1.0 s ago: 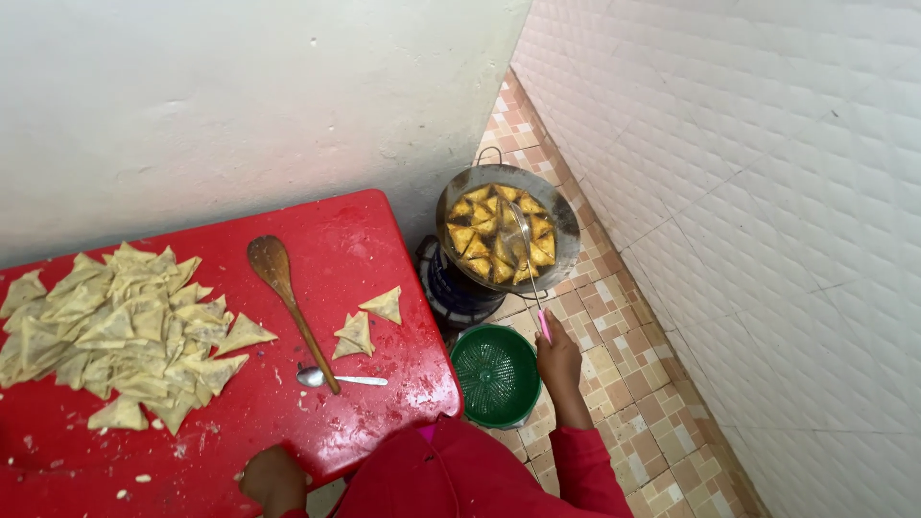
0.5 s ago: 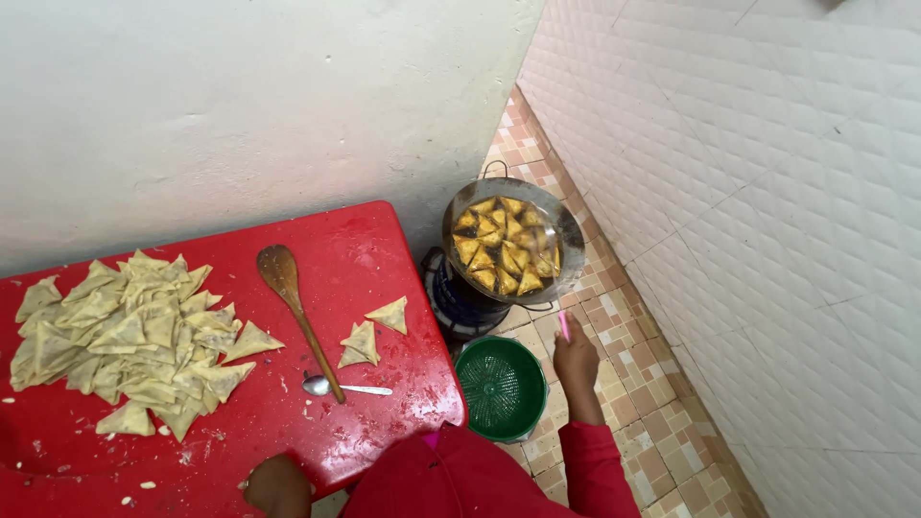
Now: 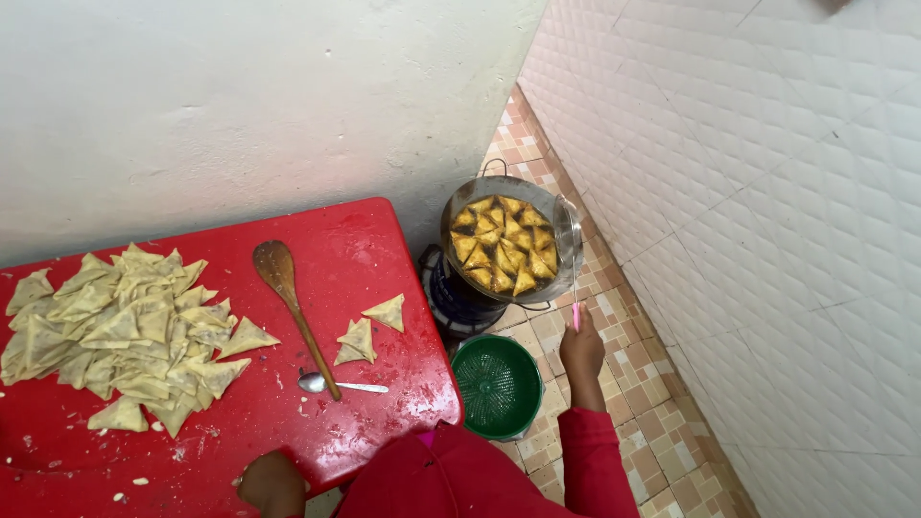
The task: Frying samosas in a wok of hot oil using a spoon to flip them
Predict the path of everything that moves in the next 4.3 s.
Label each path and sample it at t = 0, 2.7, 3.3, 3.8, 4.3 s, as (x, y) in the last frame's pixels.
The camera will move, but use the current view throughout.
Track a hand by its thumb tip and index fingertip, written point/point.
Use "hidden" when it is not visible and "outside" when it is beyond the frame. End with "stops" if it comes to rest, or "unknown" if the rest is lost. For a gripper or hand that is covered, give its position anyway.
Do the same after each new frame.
metal skimmer spoon with pink handle: (574, 265) (535, 261) (544, 272) (560, 264) (557, 250)
right hand: (571, 325)/(583, 305) (533, 319)/(542, 297) (546, 332)/(555, 312) (559, 324)/(569, 306) (557, 302)/(563, 283)

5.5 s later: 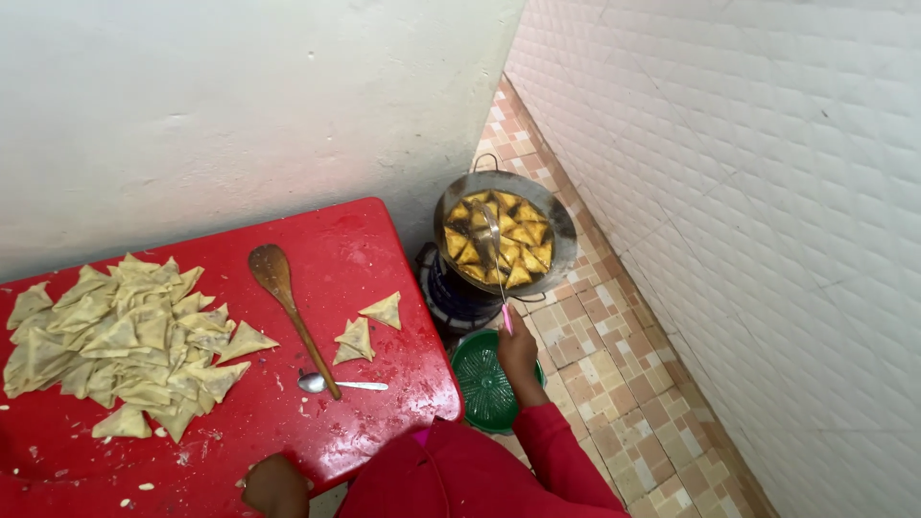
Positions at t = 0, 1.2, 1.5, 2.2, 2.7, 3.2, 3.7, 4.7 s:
metal skimmer spoon with pink handle: (495, 263) (535, 264) (538, 266) (520, 261) (517, 262) (538, 271) (566, 268) (525, 250)
left hand: (311, 492)/(279, 472) (313, 494)/(274, 473) (311, 495)/(274, 474) (311, 495)/(274, 471) (308, 492)/(271, 472) (308, 493)/(272, 475) (312, 493)/(244, 470) (309, 494)/(263, 469)
right hand: (504, 326)/(510, 304) (536, 326)/(546, 303) (539, 324)/(549, 302) (528, 320)/(535, 299) (521, 321)/(530, 298) (542, 332)/(550, 311) (563, 326)/(573, 307) (528, 300)/(533, 280)

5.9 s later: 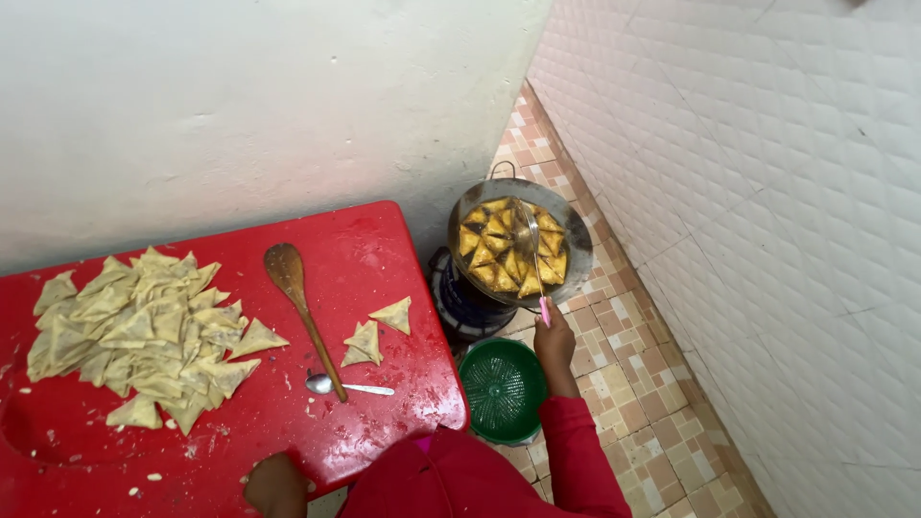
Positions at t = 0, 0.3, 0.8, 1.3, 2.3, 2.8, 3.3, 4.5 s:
metal skimmer spoon with pink handle: (535, 260) (532, 273) (514, 282) (553, 272) (514, 254) (549, 263) (543, 271) (513, 276)
right hand: (538, 318)/(549, 298) (530, 339)/(542, 316) (527, 340)/(533, 319) (553, 327)/(561, 309) (524, 307)/(531, 287) (549, 314)/(559, 295) (547, 327)/(555, 308) (526, 331)/(531, 311)

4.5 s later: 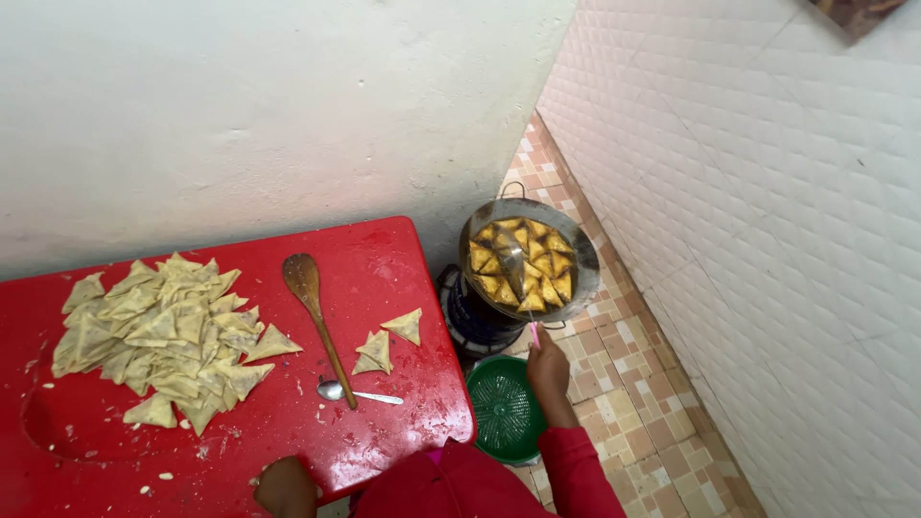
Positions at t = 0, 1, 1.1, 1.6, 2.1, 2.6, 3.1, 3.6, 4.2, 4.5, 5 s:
metal skimmer spoon with pink handle: (522, 288) (548, 279) (547, 279) (530, 275) (549, 282) (536, 279) (538, 282) (584, 281) (585, 260) (587, 289) (543, 309)
left hand: (317, 498)/(293, 475) (321, 500)/(289, 471) (318, 498)/(290, 473) (318, 499)/(287, 473) (317, 501)/(287, 474) (319, 500)/(268, 471) (317, 501)/(285, 471) (318, 500)/(281, 472) (315, 500)/(290, 474) stops
right hand: (534, 342)/(540, 322) (557, 330)/(561, 312) (556, 333)/(561, 313) (544, 327)/(547, 308) (556, 335)/(562, 318) (547, 337)/(552, 317) (551, 338)/(554, 318) (591, 331)/(594, 314) (596, 310)/(601, 293) (603, 328)/(598, 321) (579, 332)/(570, 335)

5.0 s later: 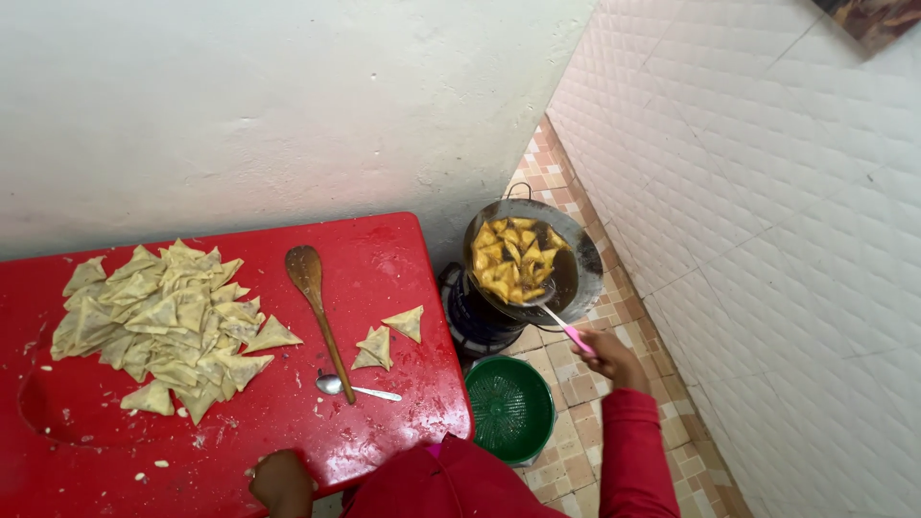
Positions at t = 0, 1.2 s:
metal skimmer spoon with pink handle: (545, 308) (507, 282)
right hand: (581, 332)/(571, 334) (504, 313)/(503, 317)

